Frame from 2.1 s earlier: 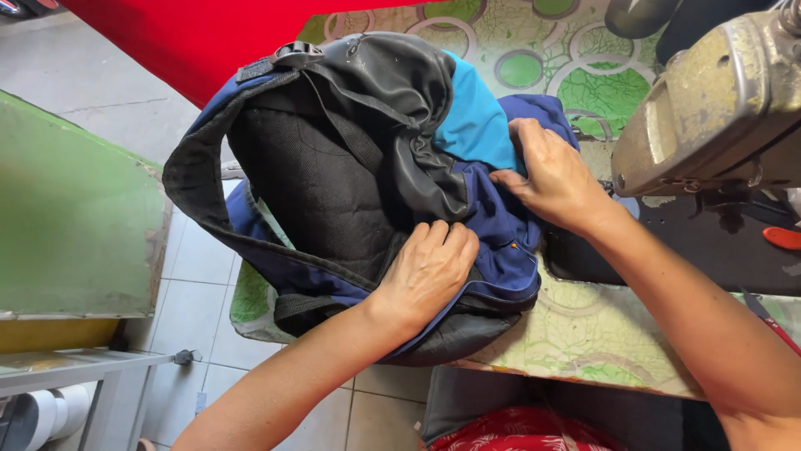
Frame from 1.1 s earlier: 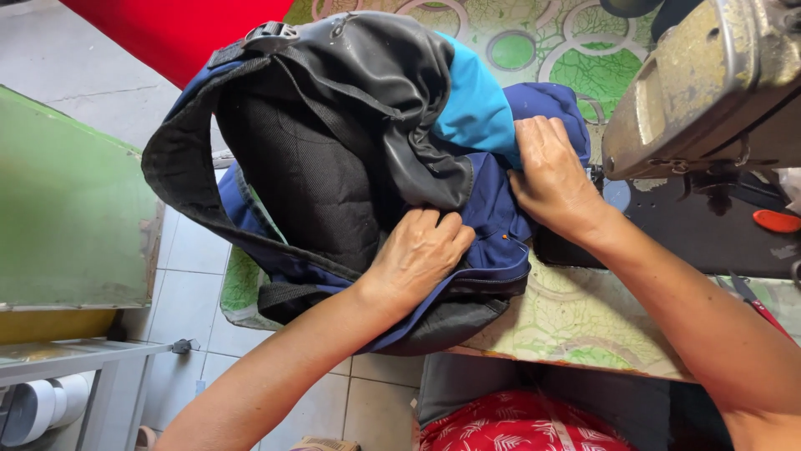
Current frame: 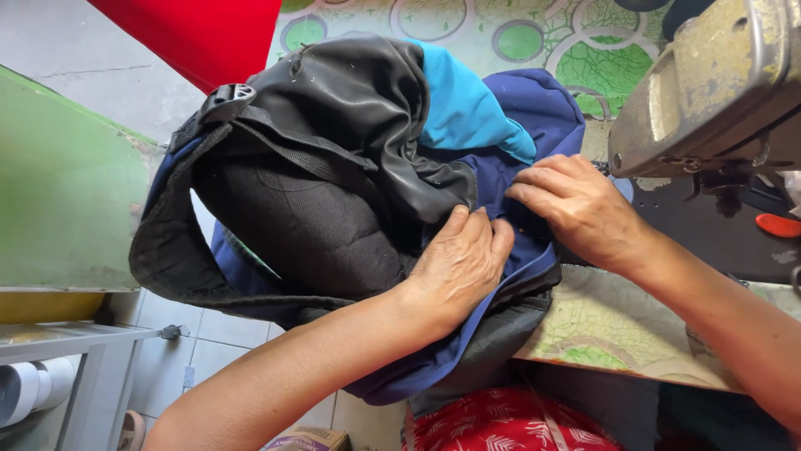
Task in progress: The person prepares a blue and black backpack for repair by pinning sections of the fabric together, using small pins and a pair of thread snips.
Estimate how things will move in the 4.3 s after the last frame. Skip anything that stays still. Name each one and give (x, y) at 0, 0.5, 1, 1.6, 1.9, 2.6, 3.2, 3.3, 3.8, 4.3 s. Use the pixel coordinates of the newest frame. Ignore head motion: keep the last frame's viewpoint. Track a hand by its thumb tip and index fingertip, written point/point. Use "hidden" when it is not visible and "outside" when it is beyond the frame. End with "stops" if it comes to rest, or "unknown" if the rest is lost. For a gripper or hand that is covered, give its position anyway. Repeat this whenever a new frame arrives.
blue and black backpack: (357, 207) (360, 204) (354, 201) (357, 202) (357, 203) (358, 206) (357, 207) (359, 206) (365, 208) (382, 188)
left hand: (493, 243)/(498, 230) (494, 241)/(509, 216) (487, 242)/(511, 203) (489, 241)/(497, 229) (495, 244)/(501, 230) (489, 275)/(499, 251) (511, 353)/(501, 290) (502, 347)/(499, 299) (506, 298)/(508, 295) (492, 286)/(493, 254)
right hand: (529, 194)/(509, 190) (544, 208)/(530, 198) (540, 203)/(519, 189) (534, 212)/(510, 197) (528, 221)/(508, 204) (534, 229)/(501, 213) (538, 232)/(495, 226) (536, 232)/(496, 227) (534, 234)/(500, 228) (529, 236)/(520, 235)

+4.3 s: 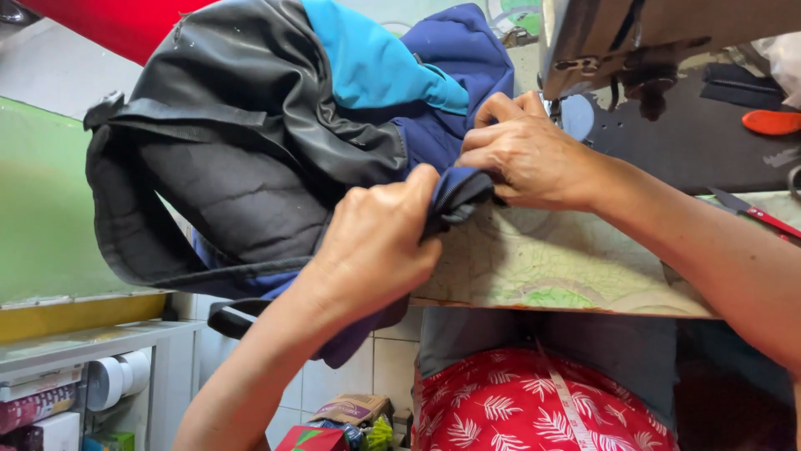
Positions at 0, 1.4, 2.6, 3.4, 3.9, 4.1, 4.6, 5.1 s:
blue and black backpack: (300, 157) (295, 148) (313, 195) (310, 195) (311, 183) (309, 183) (302, 189) (297, 182)
left hand: (424, 239)/(418, 206) (431, 226)/(408, 211) (453, 205)/(450, 153) (457, 193)/(443, 139) (453, 191)/(458, 138) (453, 189)/(459, 143) (505, 186)/(510, 168) (528, 191)/(532, 175)
right hand: (475, 183)/(466, 183) (451, 175)/(480, 173) (477, 196)/(447, 178) (492, 169)/(467, 149) (532, 177)/(497, 181) (578, 199)/(542, 199) (640, 177)/(669, 126) (571, 171)/(557, 170)

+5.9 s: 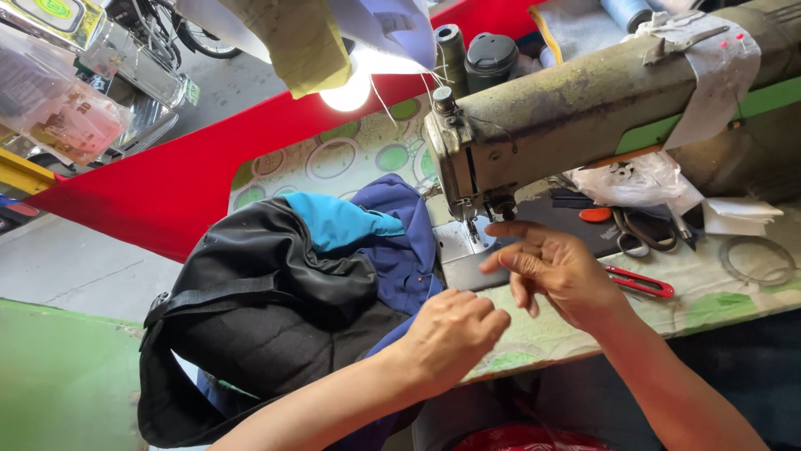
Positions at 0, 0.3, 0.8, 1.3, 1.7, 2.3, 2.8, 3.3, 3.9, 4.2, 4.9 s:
red thread snips: (633, 283) (633, 283) (633, 283) (633, 283) (633, 283) (633, 283) (633, 283) (600, 283) (476, 278) (529, 264) (536, 265)
left hand: (484, 325)/(488, 329) (500, 263)/(517, 244) (471, 214)/(478, 216) (468, 206)/(477, 209) (468, 211)/(471, 221) (476, 255)/(475, 248) (442, 223)/(439, 233) (438, 229)/(437, 237) (441, 230)/(441, 236) (450, 246)/(452, 250) (447, 222)/(442, 225)
right hand: (507, 253)/(493, 233) (524, 258)/(520, 256) (526, 200)/(527, 200) (521, 196)/(518, 195) (521, 209)/(512, 205) (481, 319)/(483, 318) (545, 298)/(527, 271) (603, 284)/(596, 273) (466, 276)/(470, 274) (527, 272)/(525, 259) (542, 261)/(526, 250)

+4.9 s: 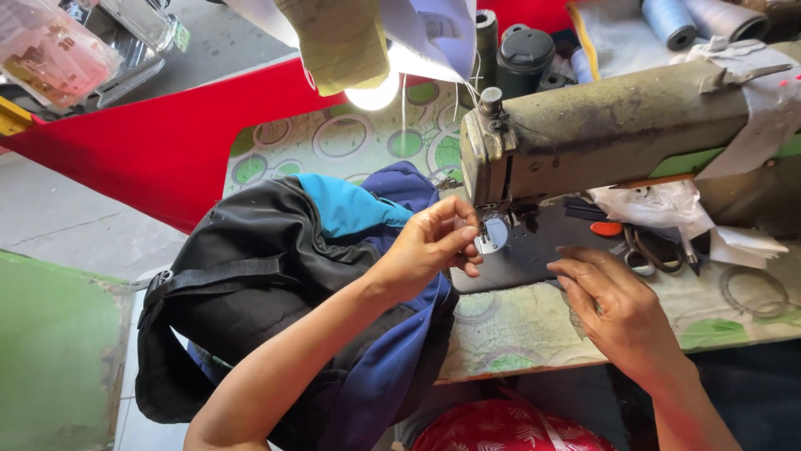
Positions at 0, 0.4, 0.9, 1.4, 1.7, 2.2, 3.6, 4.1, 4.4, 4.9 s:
red thread snips: (580, 285) (601, 292) stops
left hand: (478, 230)/(472, 231) (451, 245)/(454, 247) (469, 263)/(469, 272) (493, 245)/(487, 245) (497, 238)/(490, 248) (495, 241)/(488, 238) (500, 210)/(496, 216) (497, 210)/(488, 206) stops
right hand: (568, 280)/(554, 266) (581, 257)/(565, 249) (473, 287)/(453, 222) (512, 248)/(514, 240) (511, 244)/(510, 241) (506, 236)/(503, 232) (535, 193)/(532, 193) stops

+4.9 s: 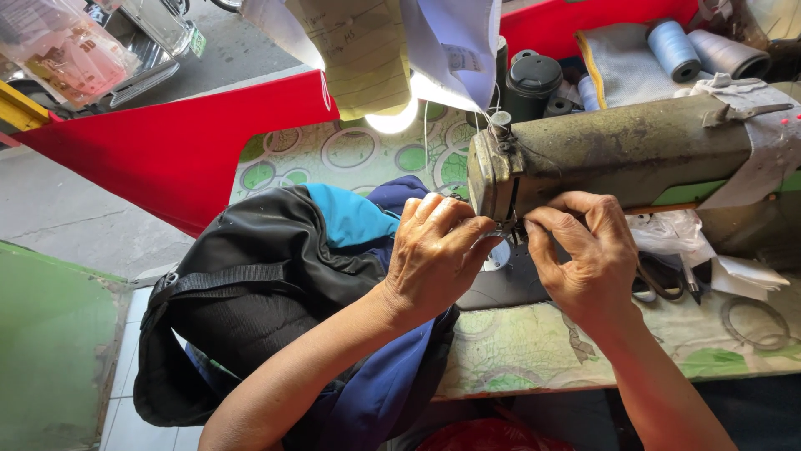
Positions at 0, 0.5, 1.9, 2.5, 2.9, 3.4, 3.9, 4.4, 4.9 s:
left hand: (498, 233)/(491, 229) (497, 226)/(495, 216) (492, 240)/(499, 248) (486, 424)/(475, 435) outside/(487, 446) (508, 274)/(524, 264) (495, 236)/(496, 250) (527, 271)/(516, 253) (607, 419)/(600, 421)
right hand: (535, 216)/(531, 217) (525, 219)/(524, 219) (490, 280)/(493, 253) (520, 295)/(498, 280) (525, 292)/(516, 286) (555, 420)/(544, 408) (560, 439)/(545, 423) outside/(577, 444) (635, 361)/(636, 342)

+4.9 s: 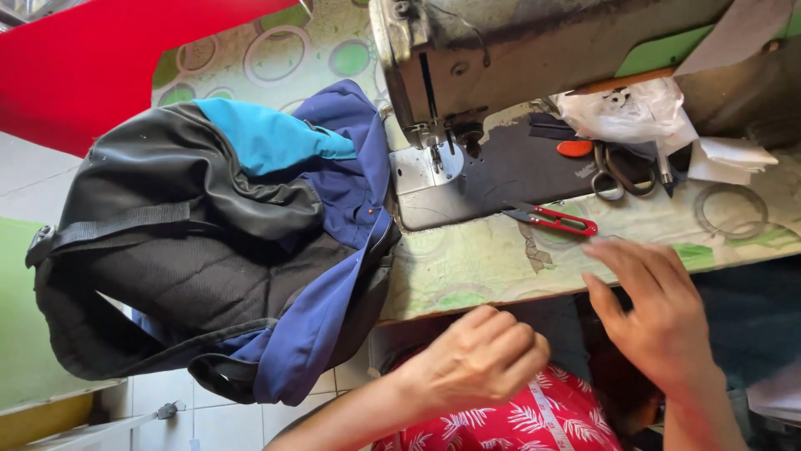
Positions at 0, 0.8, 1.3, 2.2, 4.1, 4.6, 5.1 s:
red thread snips: (552, 219) (498, 242) (496, 225) hidden hidden hidden hidden
left hand: (539, 338)/(534, 339) (457, 226)/(457, 226) (456, 224)/(453, 224) (428, 159)/(425, 160) (421, 156)/(419, 155) stops
right hand: (586, 271)/(587, 251) (494, 247)/(498, 233) (500, 232)/(501, 222) (458, 143)/(469, 139) (514, 141)/(479, 147) (506, 129)/(473, 135) (498, 140)/(459, 145)

